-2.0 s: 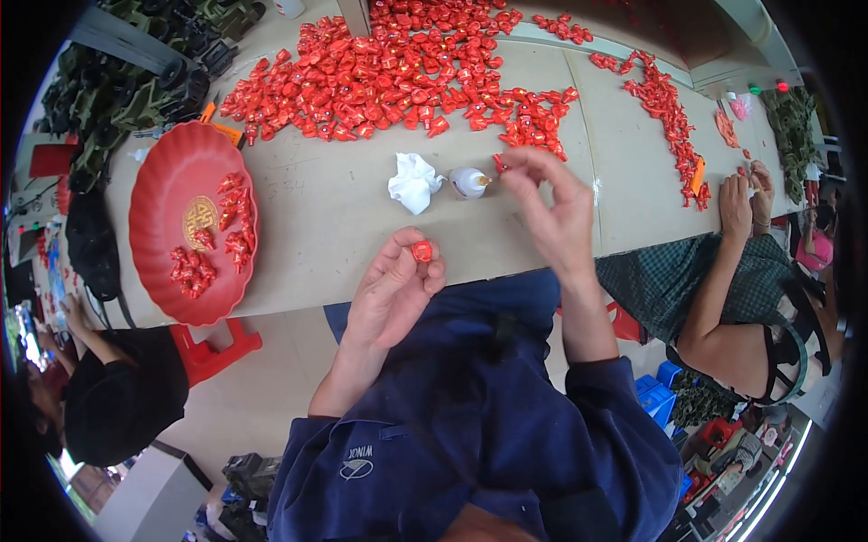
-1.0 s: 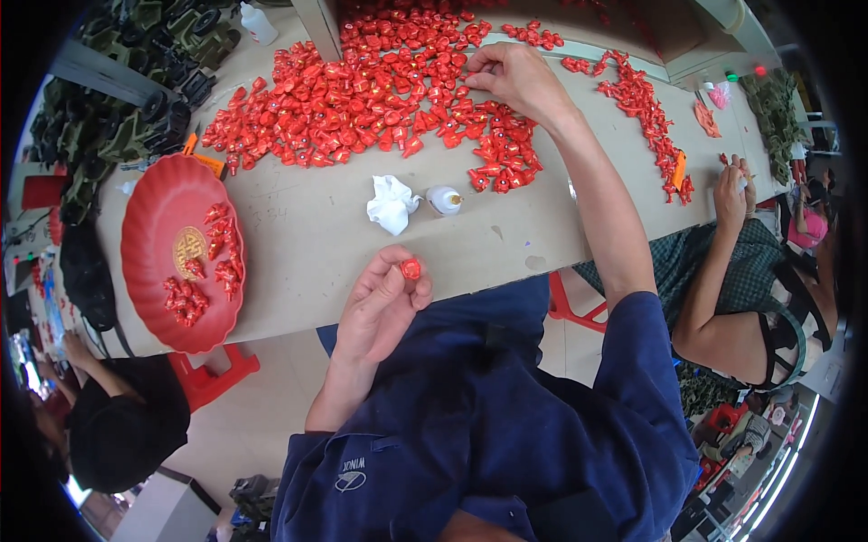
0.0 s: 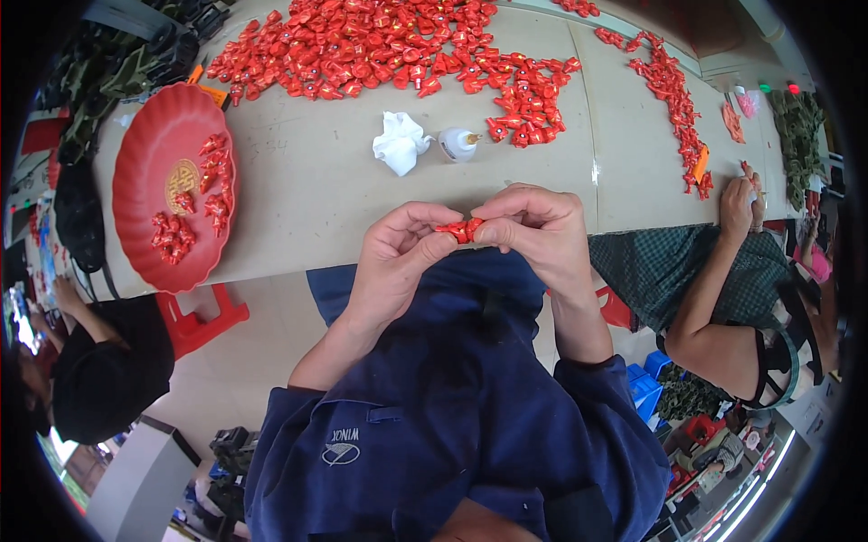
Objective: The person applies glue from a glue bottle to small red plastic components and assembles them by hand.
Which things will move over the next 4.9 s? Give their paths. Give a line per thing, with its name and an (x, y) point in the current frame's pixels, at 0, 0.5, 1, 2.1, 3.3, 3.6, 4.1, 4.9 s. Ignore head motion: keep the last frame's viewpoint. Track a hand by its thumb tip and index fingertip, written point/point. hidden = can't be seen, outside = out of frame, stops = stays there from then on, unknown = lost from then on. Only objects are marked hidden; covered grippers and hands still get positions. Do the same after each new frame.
small red plastic cone piece: (453, 232) (449, 232) (448, 239) hidden (433, 301) (438, 310) (442, 305) (406, 279)
small red plastic figure piece: (473, 229) (467, 231) (465, 237) hidden (450, 292) (454, 298) (457, 306) (463, 285)
left hand: (449, 237)/(454, 214) (447, 239)/(450, 219) (446, 243)/(448, 225) (413, 270)/(407, 224) (433, 307)/(433, 288) (436, 315)/(436, 298) (439, 309)/(442, 291) unknown
right hand: (479, 231)/(475, 215) (473, 238)/(471, 219) (468, 243)/(471, 226) (249, 178)/(206, 189) (528, 288)/(529, 262) (595, 304)/(600, 277) (588, 315)/(600, 284) (526, 288)/(536, 255)

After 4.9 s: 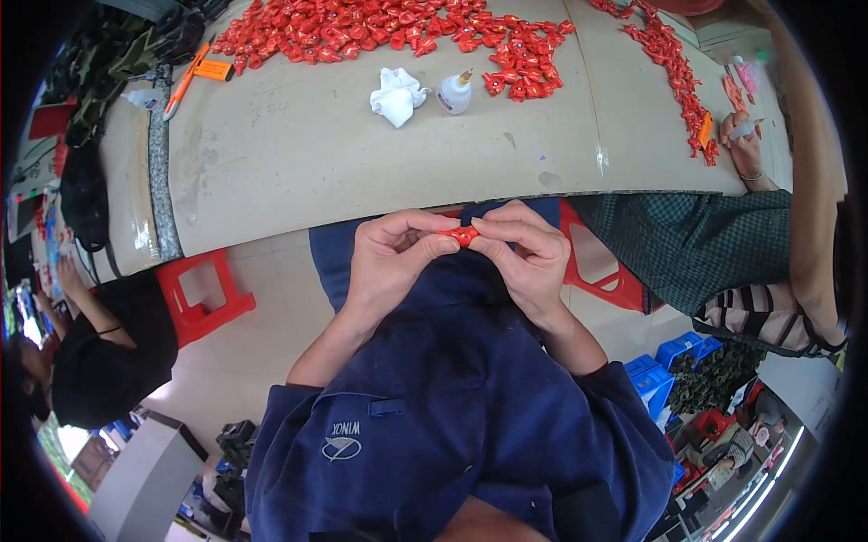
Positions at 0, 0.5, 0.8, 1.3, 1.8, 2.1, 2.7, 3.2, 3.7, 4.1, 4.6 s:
small red plastic cone piece: (409, 233) (387, 218) (363, 218) (341, 232) (388, 222) (408, 226) (423, 222) (427, 221) (426, 215) stops
small red plastic figure piece: (468, 234) (406, 213) (379, 212) (393, 216) (406, 221) (425, 227) (440, 224) (445, 218) stops
crumpled white tissue: (396, 96) (396, 96) (385, 136) (342, 213) (352, 171) (358, 149) stops
right hand: (535, 236)/(544, 201) (412, 157)/(409, 120) (375, 188)/(364, 154) (461, 216)/(427, 183) (419, 220)/(414, 200) (427, 238)/(428, 218) (444, 232)/(441, 211) (445, 227)/(447, 209) (478, 201)/(459, 200) (455, 222)/(457, 196) (444, 229)/(449, 203)

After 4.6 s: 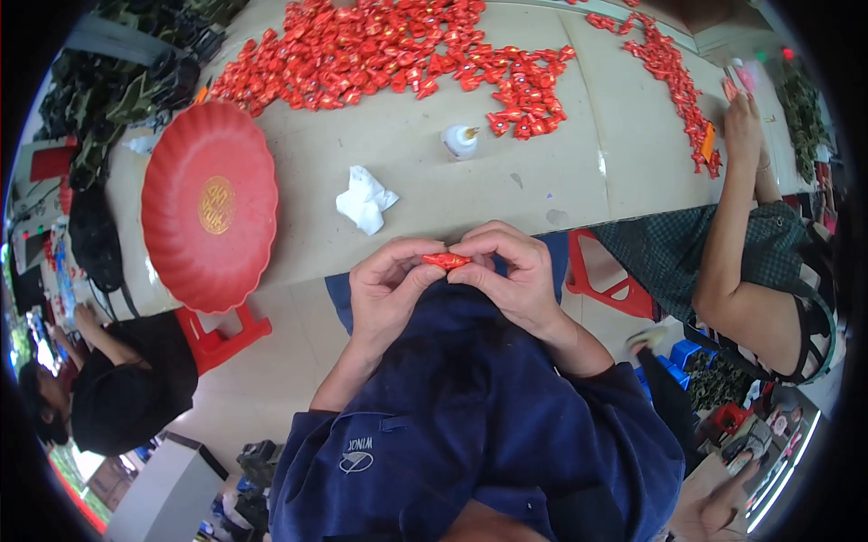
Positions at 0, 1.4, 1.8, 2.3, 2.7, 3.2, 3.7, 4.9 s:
small red plastic cone piece: (437, 260) (399, 242) (393, 243) (386, 236) stops
small red plastic figure piece: (457, 262) (418, 243) (411, 243) (402, 236) (390, 237) (391, 235) (391, 233) (398, 236)
bunch of red plastic cone pieces: (528, 93) (506, 87) (412, 83) (351, 87) (334, 96) stops
bunch of red plastic figure pieces: (677, 87) (677, 87) (677, 87) (677, 87) (677, 87) (668, 79) (653, 59) (534, 77)
left hand: (437, 269)/(436, 243) (399, 251)/(396, 229) (394, 250)/(390, 230) (386, 244)/(381, 225) (372, 240)/(371, 220) unknown
right hand: (453, 275)/(456, 250) (498, 140)/(515, 37) (429, 121)/(406, 33) (392, 96)/(367, 40) (669, 135)/(677, 127) (678, 166)/(703, 165) (662, 80)/(686, 77) (608, 43)/(622, 27)

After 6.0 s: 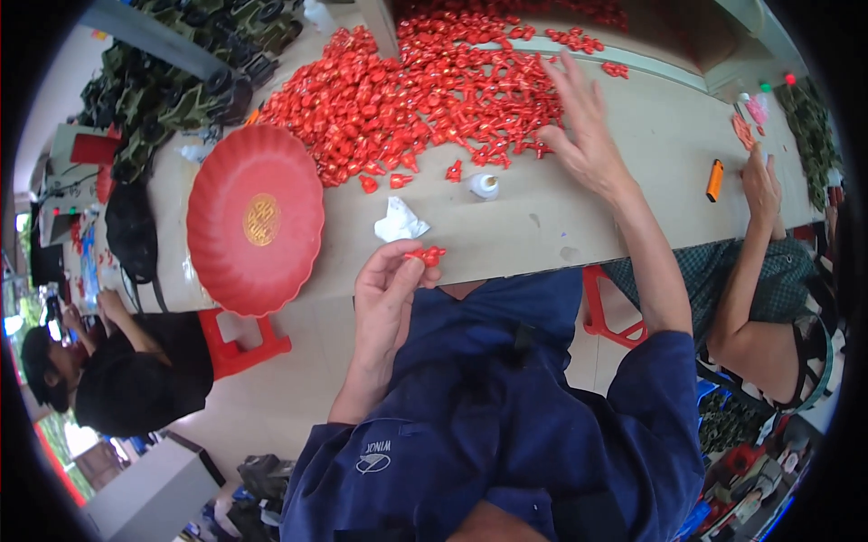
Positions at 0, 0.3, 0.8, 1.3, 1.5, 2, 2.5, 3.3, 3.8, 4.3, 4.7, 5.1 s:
small red plastic cone piece: (420, 255) (431, 259) (470, 273) (624, 51) hidden hidden hidden hidden hidden hidden hidden hidden
small red plastic figure piece: (435, 255) (447, 258) (486, 277) (631, 54) hidden hidden hidden hidden hidden hidden hidden hidden
white glue bottle with yellow nozzle: (484, 186) (484, 186) (484, 186) (484, 186) (484, 186) (484, 186) (520, 200) (529, 229) (521, 232) (545, 260) (536, 256) (538, 260)
small red plastic cone piece: (454, 171) (454, 171) (454, 171) (454, 171) (454, 171) (454, 171) (488, 225) (477, 243) (467, 238) (464, 237) stops
left hand: (415, 265)/(418, 245) (427, 265)/(429, 244) (466, 280)/(456, 257) (469, 278)/(474, 265) (469, 278)/(475, 268) (437, 199)/(438, 180) (473, 219)/(482, 209) (476, 253)/(480, 224) (456, 246)/(465, 218) (449, 240)/(460, 223) stops
right hand: (532, 135)/(545, 71) (508, 263)/(509, 227) (485, 292)/(477, 264) (621, 55)/(627, 50) (623, 39)/(630, 31) (480, 215)/(485, 172) (506, 212)/(514, 182) (519, 240)/(522, 208) (502, 243)/(518, 205) (520, 275)/(535, 236) (514, 273)/(526, 234) (516, 276)/(528, 239)

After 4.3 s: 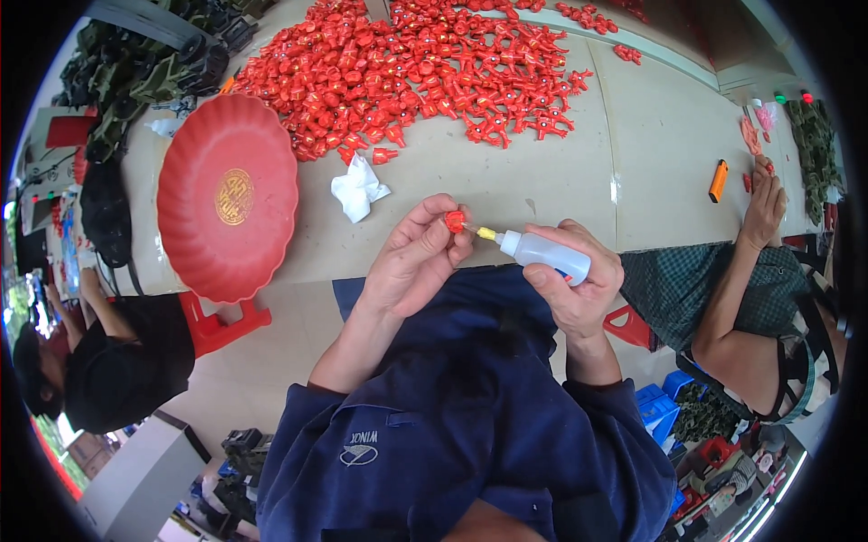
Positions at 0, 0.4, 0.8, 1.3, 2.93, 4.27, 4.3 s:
white glue bottle with yellow nozzle: (547, 256) (537, 251) (538, 255) (540, 249) (536, 256) (499, 176) (499, 176)
right hand: (516, 269)/(536, 226) (509, 265)/(526, 223) (512, 269)/(528, 229) (513, 261)/(529, 222) (509, 268)/(526, 230) (557, 159)/(567, 137) (564, 151)/(572, 132)

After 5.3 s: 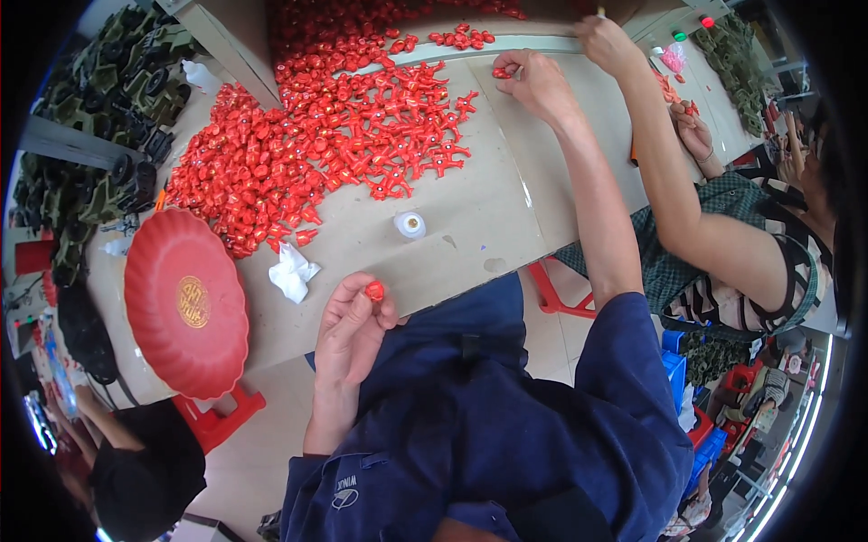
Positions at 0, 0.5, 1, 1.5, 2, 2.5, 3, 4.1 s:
small red plastic cone piece: (374, 291) (395, 288) (412, 298) (414, 303) (422, 305) (424, 319) (422, 317) (419, 312)
small red plastic figure piece: (502, 73) (463, 227) (424, 290) (430, 298) (440, 303) (438, 317) (436, 315) (433, 310)
left hand: (358, 293)/(370, 276) (379, 292)/(387, 270) (404, 303)/(407, 281) (412, 311)/(409, 289) (417, 314)/(416, 294) (418, 326)/(419, 313) (416, 323)/(416, 310) (413, 318)/(414, 305)
right hand: (502, 80)/(502, 68) (479, 228)/(472, 215) (450, 302)/(432, 295) (453, 313)/(442, 305) (449, 313)/(444, 290) (440, 328)/(440, 307) (440, 327)/(437, 306) (438, 321)/(435, 302)

